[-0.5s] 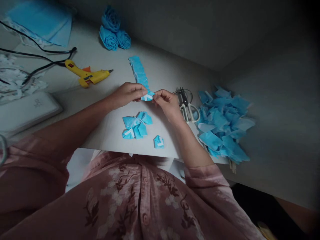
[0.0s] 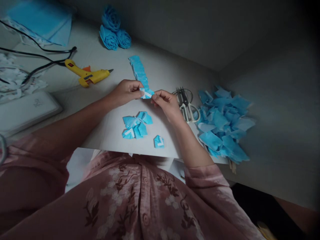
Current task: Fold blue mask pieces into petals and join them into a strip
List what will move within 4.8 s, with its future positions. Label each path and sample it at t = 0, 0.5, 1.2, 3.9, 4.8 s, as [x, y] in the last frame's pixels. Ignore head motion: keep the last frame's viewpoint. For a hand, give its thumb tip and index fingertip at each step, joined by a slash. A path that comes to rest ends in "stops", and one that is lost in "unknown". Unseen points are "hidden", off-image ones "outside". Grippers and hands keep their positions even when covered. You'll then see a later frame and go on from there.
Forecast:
folded blue mask petal with white edge: [147, 93] [148, 89] [150, 92] [152, 87] [151, 86]
left hand: [144, 95]/[141, 95] [144, 84]/[139, 87] [146, 97]/[146, 97] [63, 70]/[63, 49] [145, 85]/[144, 87]
right hand: [150, 94]/[152, 99] [152, 91]/[154, 98] [149, 95]/[152, 101] [157, 89]/[157, 96] [154, 91]/[152, 95]

